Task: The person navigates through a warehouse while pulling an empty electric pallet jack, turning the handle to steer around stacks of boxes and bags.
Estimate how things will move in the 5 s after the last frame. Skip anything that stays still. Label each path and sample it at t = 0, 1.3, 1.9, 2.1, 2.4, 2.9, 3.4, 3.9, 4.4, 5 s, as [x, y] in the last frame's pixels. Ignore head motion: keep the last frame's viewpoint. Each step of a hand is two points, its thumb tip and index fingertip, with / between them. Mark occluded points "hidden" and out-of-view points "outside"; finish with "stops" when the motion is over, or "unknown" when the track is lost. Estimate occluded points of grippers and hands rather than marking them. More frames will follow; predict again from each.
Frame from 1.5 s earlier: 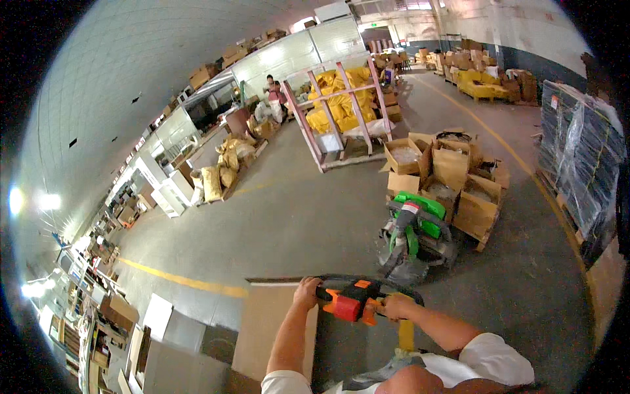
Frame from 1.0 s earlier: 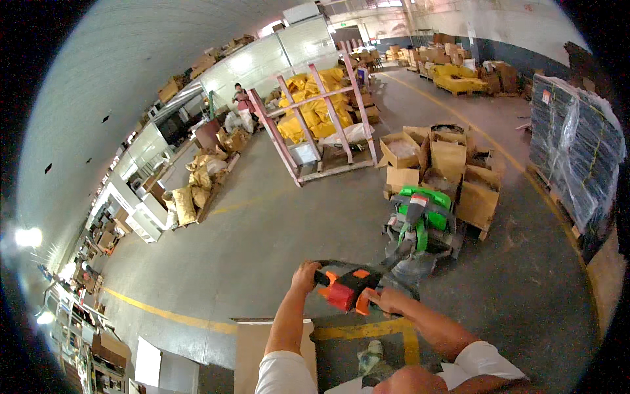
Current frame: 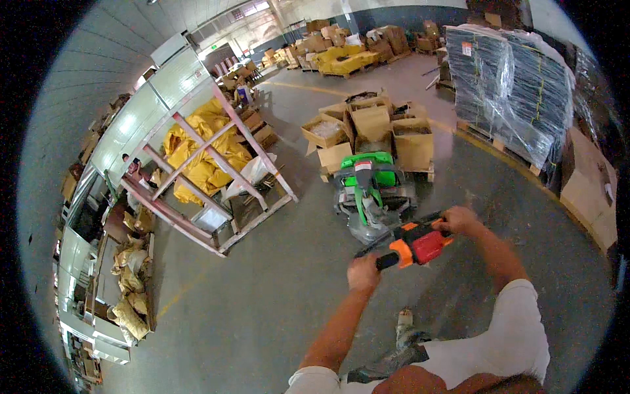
green electric pallet jack: [372, 197] [355, 107] [351, 92] [344, 91] [342, 81] [341, 75] [338, 70] [330, 71] stops
wooden pallet loaded with open cardboard boxes: [372, 134] [353, 77] [353, 67] [349, 67] [350, 58] [355, 55] [348, 52] [338, 53] stops
left hand: [374, 269]/[374, 261] [331, 150]/[331, 143] [366, 113]/[367, 105] [362, 110]/[363, 102] [343, 100]/[344, 95] [301, 98]/[300, 93] [304, 84]/[304, 80] [302, 87]/[303, 84] [303, 91]/[302, 90] [300, 79]/[299, 77]
right hand: [433, 227]/[445, 222] [369, 131]/[384, 139] [394, 97]/[401, 97] [385, 93]/[393, 93] [367, 87]/[373, 87] [319, 89]/[325, 92] [312, 81]/[316, 81] [311, 87]/[315, 85] [311, 88]/[315, 88] [303, 74]/[301, 82]

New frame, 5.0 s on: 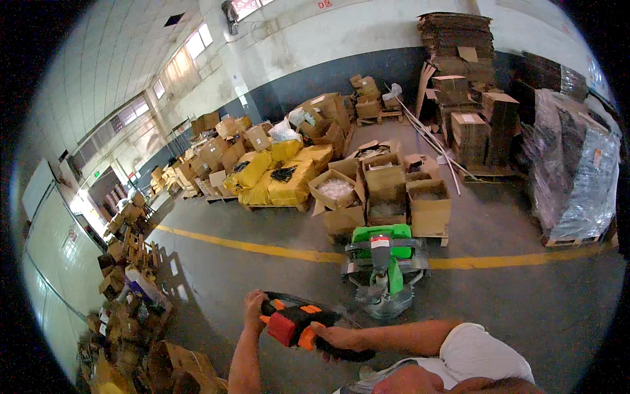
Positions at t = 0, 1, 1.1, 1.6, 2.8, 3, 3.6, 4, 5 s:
green electric pallet jack: [385, 270] [384, 233] [386, 231] [389, 215] [347, 168] [349, 162] [354, 156] [352, 151] [391, 139]
wooden pallet loaded with open cardboard boxes: [386, 193] [368, 176] [368, 174] [380, 158] [347, 134] [347, 130] [352, 126] [350, 123] [390, 110]
left hand: [271, 307]/[266, 299] [362, 307]/[368, 292] [378, 309]/[384, 294] [458, 281]/[457, 261] [313, 207]/[317, 201] [319, 198]/[322, 192] [329, 185]/[332, 181] [332, 183]/[332, 179] [382, 183]/[382, 179]
right hand: [313, 323]/[316, 349] [436, 299]/[445, 297] [452, 294]/[460, 290] [483, 231]/[488, 231] [356, 193]/[371, 205] [360, 184]/[373, 195] [371, 181]/[380, 184] [374, 186]/[375, 181] [429, 165]/[425, 164]

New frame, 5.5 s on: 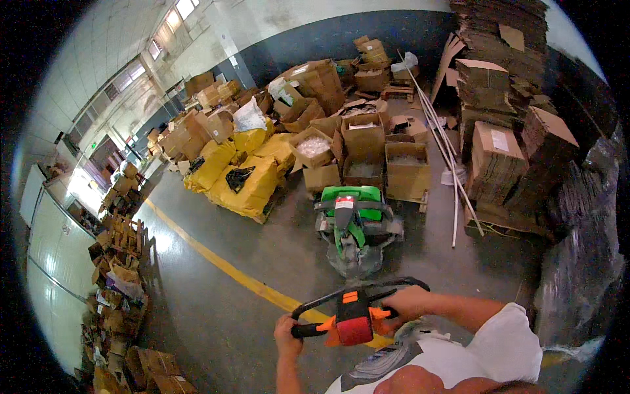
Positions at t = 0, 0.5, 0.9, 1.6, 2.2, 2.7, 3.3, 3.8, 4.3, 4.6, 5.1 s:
green electric pallet jack: [355, 230] [394, 265] [395, 264] [350, 255] [298, 220] [292, 205] [279, 188] [287, 176] [304, 169] [280, 181] [255, 198]
wooden pallet loaded with open cardboard boxes: [364, 156] [406, 174] [408, 173] [378, 171] [323, 154] [312, 146] [286, 143] [291, 132] [310, 126] [285, 140] [261, 152]
left hand: [300, 328]/[296, 324] [432, 358]/[422, 348] [473, 319]/[466, 311] [363, 339]/[365, 327] [233, 281]/[234, 274] [213, 237]/[216, 232] [226, 198]/[231, 193] [240, 191]/[243, 187] [249, 195]/[251, 189] [240, 213]/[242, 208] [224, 232]/[223, 226]
right hand: [391, 334]/[390, 310] [464, 277]/[466, 271] [470, 246]/[473, 238] [411, 271]/[424, 266] [271, 281]/[295, 289] [220, 250]/[227, 267] [228, 223]/[240, 229] [246, 222]/[257, 216] [260, 223]/[271, 216] [258, 244]/[268, 235] [237, 264]/[248, 257]

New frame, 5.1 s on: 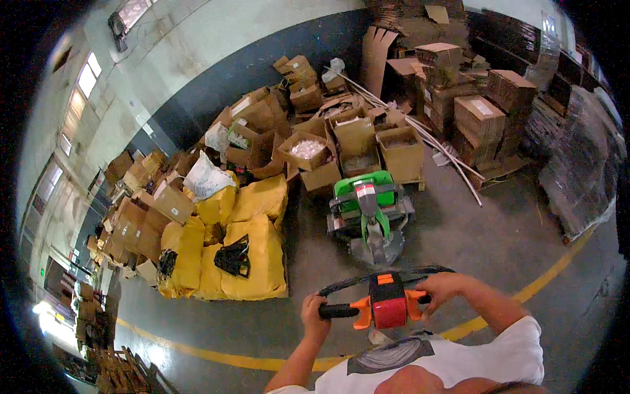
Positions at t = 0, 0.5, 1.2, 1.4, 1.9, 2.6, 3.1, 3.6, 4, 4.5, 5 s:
green electric pallet jack: [372, 219] [383, 246] [367, 243] [369, 229] [398, 198] [401, 165] [401, 149] [409, 121] [402, 118] stops
wooden pallet loaded with open cardboard boxes: [356, 150] [368, 166] [344, 165] [340, 156] [365, 137] [373, 116] [377, 106] [395, 84] [388, 83] [381, 87] [382, 86]
left hand: [324, 306]/[323, 298] [271, 285]/[267, 281] [265, 212]/[268, 214] [283, 217]/[282, 214] [365, 261]/[365, 253] [413, 224]/[411, 211] [459, 214]/[452, 202] [388, 180]/[380, 178] [345, 167]/[336, 170] [332, 165]/[329, 165] [332, 165]/[329, 165]
right hand: [423, 313]/[420, 295] [342, 301]/[352, 331] [296, 263]/[293, 290] [325, 255]/[323, 281] [449, 254]/[458, 261] [463, 184]/[471, 182] [478, 159]/[481, 156] [439, 137]/[435, 130] [423, 122]/[414, 113] [421, 116]/[401, 104] [422, 114]/[401, 102]

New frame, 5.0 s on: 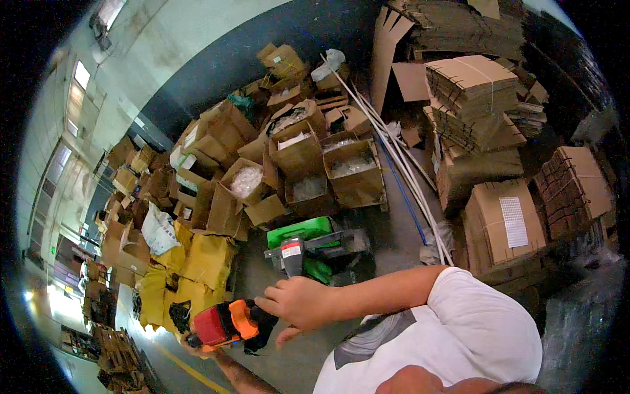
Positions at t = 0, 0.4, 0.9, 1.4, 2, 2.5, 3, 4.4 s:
green electric pallet jack: [310, 258] [307, 259] [309, 265] [312, 269] [311, 274] [307, 275] [307, 278] [307, 285]
wooden pallet loaded with open cardboard boxes: [304, 169] [296, 173] [300, 174] [304, 185] [300, 184] [295, 187] [293, 193] [301, 183]
left hand: [195, 330]/[191, 332] [194, 333]/[190, 336] [216, 365]/[211, 367] [223, 382]/[219, 386] [231, 389]/[228, 393] [234, 392]/outside outside [280, 384]/[274, 386]
right hand: [285, 344]/[261, 299] [265, 331]/[263, 294] [289, 371]/[254, 354] [297, 387]/[266, 368] outside/[271, 370] [305, 393]/[268, 366] [308, 386]/[294, 354] [326, 390]/[310, 371]

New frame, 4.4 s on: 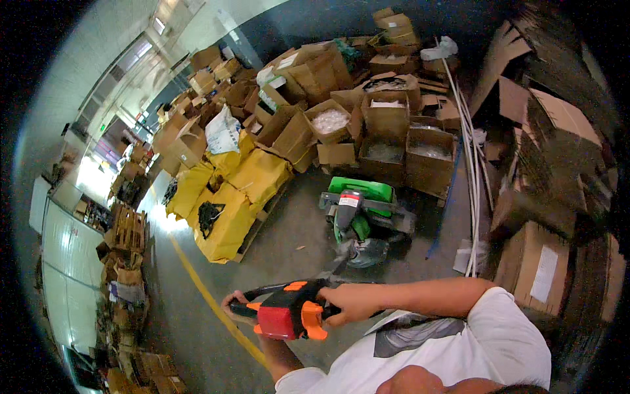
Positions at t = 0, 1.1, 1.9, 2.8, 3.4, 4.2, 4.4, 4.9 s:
green electric pallet jack: [361, 219] [335, 284] [339, 378] outside outside hidden hidden hidden
left hand: [284, 305]/[277, 304] [324, 389]/[323, 385] outside outside unknown
right hand: [328, 326]/[323, 301] [343, 338]/[346, 326] [288, 390]/[291, 377] outside outside unknown

